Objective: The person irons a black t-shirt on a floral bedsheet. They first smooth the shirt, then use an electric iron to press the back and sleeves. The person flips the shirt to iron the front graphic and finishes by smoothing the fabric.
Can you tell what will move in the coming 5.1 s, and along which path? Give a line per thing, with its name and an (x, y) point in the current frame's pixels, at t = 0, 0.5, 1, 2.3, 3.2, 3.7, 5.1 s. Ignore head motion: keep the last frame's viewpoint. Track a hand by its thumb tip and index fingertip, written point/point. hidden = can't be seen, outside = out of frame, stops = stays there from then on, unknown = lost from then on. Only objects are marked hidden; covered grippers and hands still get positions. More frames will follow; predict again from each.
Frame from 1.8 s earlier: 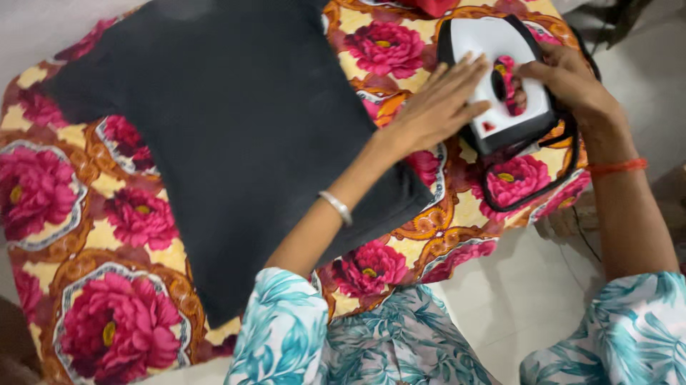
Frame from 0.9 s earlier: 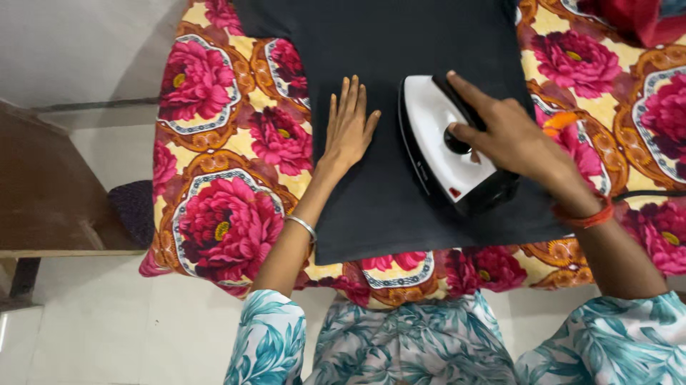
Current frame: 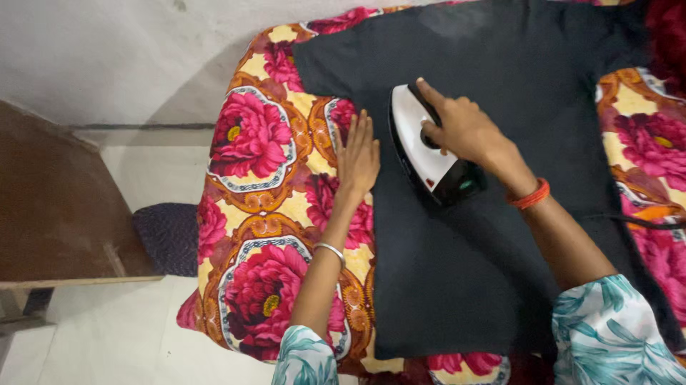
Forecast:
white and black electric iron: (431, 142) (417, 138) (412, 122) (406, 61) (437, 90) (441, 43) (481, 49)
right hand: (427, 124)/(425, 79) (413, 123)/(410, 75) (412, 107)/(408, 65) (403, 43)/outside (438, 73)/(436, 27) (440, 22)/outside (480, 26)/outside

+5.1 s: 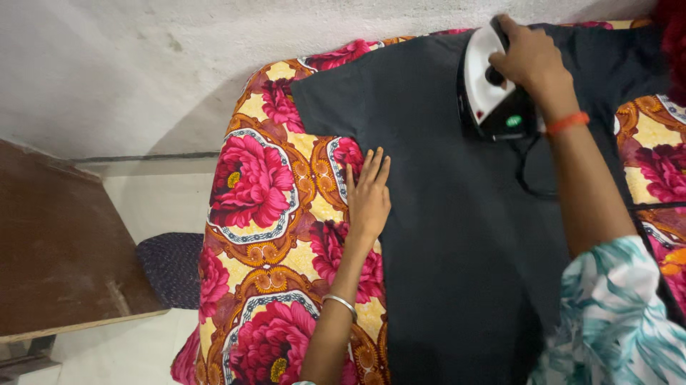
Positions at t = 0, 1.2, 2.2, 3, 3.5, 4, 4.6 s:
white and black electric iron: (496, 82) (545, 104) (577, 68) (604, 107) (617, 168) (650, 238) (652, 216)
left hand: (382, 186)/(386, 156) (470, 68)/(468, 41) (466, 74)/(472, 53) (531, 152)/(516, 120) (526, 203)/(519, 166) stops
right hand: (495, 59)/(503, 12) (544, 87)/(547, 43) (582, 43)/(589, 1) (612, 82)/(625, 30) (630, 146)/(643, 91) (655, 219)/(671, 163) (666, 197)/(682, 143)

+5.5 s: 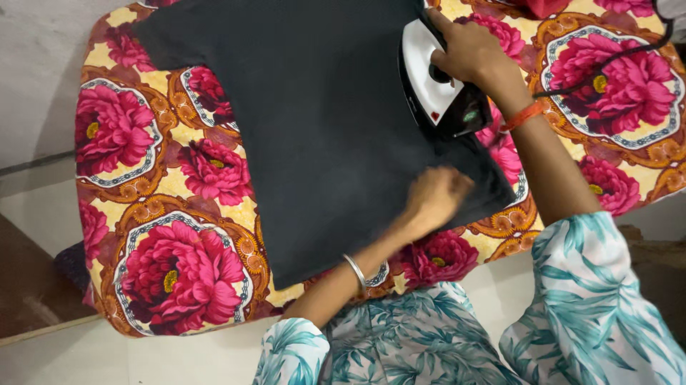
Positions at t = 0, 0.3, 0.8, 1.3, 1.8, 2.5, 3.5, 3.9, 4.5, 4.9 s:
white and black electric iron: (442, 77) (443, 102) (464, 140) (438, 153) (406, 170) (345, 204) (302, 296) (351, 209) (292, 196) (288, 213)
left hand: (469, 179)/(459, 186) (518, 223)/(501, 237) (403, 188)/(386, 151) (349, 230)/(318, 186) (339, 245)/(303, 203) (270, 270)/(248, 257) (205, 279)/(203, 266) (258, 173)/(248, 150) (254, 179)/(243, 151) (250, 184)/(245, 154)
right hand: (442, 53)/(433, 6) (441, 83)/(431, 30) (461, 125)/(452, 73) (433, 140)/(421, 87) (390, 161)/(376, 109) (332, 199)/(302, 150) (296, 298)/(240, 267) (335, 201)/(320, 148) (276, 182)/(273, 131) (276, 202)/(270, 149)

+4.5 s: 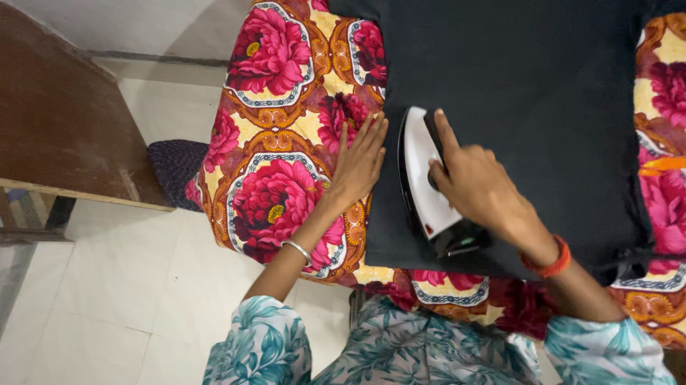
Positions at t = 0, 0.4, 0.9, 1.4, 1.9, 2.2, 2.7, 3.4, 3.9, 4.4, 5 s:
white and black electric iron: (439, 182) (432, 197) (454, 190) (444, 119) (430, 105) (426, 81) (418, 59) (437, 127) (434, 190) (441, 185) (488, 191)
left hand: (383, 149)/(384, 119) (375, 153)/(384, 123) (380, 139)/(380, 121) (392, 122)/(389, 92) (388, 127)/(382, 95) (386, 126)/(380, 91) (386, 129)/(382, 94) (384, 126)/(388, 92) (389, 162)/(394, 135) (383, 170)/(387, 142) (382, 169)/(385, 142)
right hand: (432, 162)/(447, 111) (427, 181)/(439, 127) (454, 166)/(473, 115) (441, 96)/(447, 42) (429, 83)/(431, 32) (420, 58)/(421, 7) (414, 36)/outside (437, 112)/(447, 54) (433, 177)/(454, 123) (442, 165)/(461, 114) (492, 176)/(509, 120)

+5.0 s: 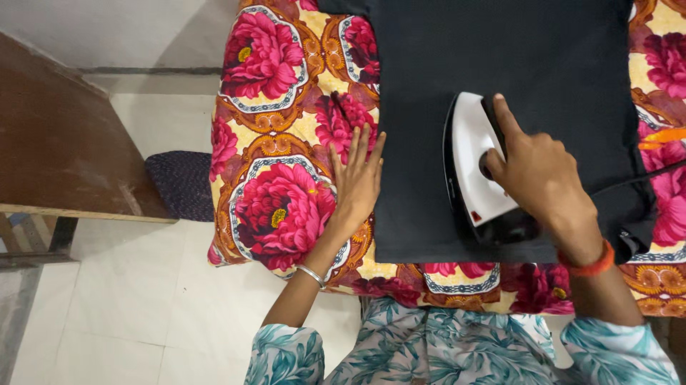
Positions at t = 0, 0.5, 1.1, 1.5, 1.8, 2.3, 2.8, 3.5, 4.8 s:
white and black electric iron: (488, 169) (511, 168) (586, 182) (639, 175) (673, 189) (594, 130) (606, 81) (611, 83) (555, 4)
left hand: (380, 159)/(381, 132) (428, 196)/(412, 161) (434, 220)/(405, 164) (430, 215)/(408, 164) (435, 201)/(410, 166) (500, 63)/(488, 32) (497, 63)/(483, 30) (502, 63)/(490, 30) (480, 5)/outside
right hand: (491, 154)/(502, 96) (515, 152)/(532, 95) (597, 169)/(616, 107) (652, 160)/(684, 97) outside (596, 102)/(617, 50) (616, 49)/outside (632, 50)/outside outside

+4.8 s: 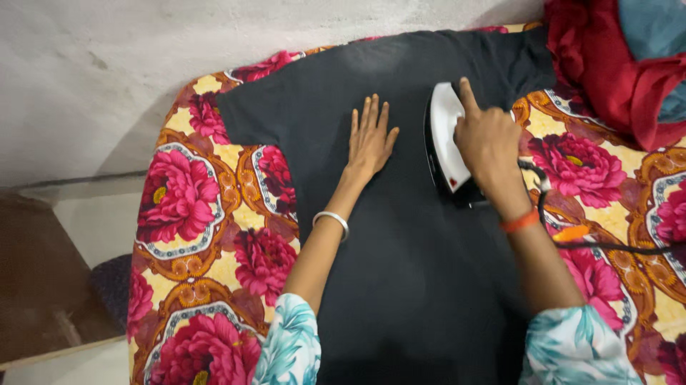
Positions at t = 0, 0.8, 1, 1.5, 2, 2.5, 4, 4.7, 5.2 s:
white and black electric iron: (458, 143) (471, 96) (463, 72) (453, 106) (302, 124) (295, 109) (260, 104) (261, 120) (260, 125)
left hand: (396, 128)/(383, 102) (397, 103)/(381, 84) (395, 105)/(383, 78) (310, 113)/(304, 99) (246, 136)/(235, 140) (252, 144)/(242, 121) (250, 135)/(227, 116) (244, 139)/(228, 120) (241, 140)/(229, 120)
right hand: (463, 117)/(465, 79) (482, 65)/(483, 30) (470, 38)/(467, 11) (453, 81)/(460, 39) (295, 111)/(280, 76) (282, 93)/(269, 62) (252, 94)/(227, 67) (245, 100)/(231, 70) (244, 106)/(234, 72)

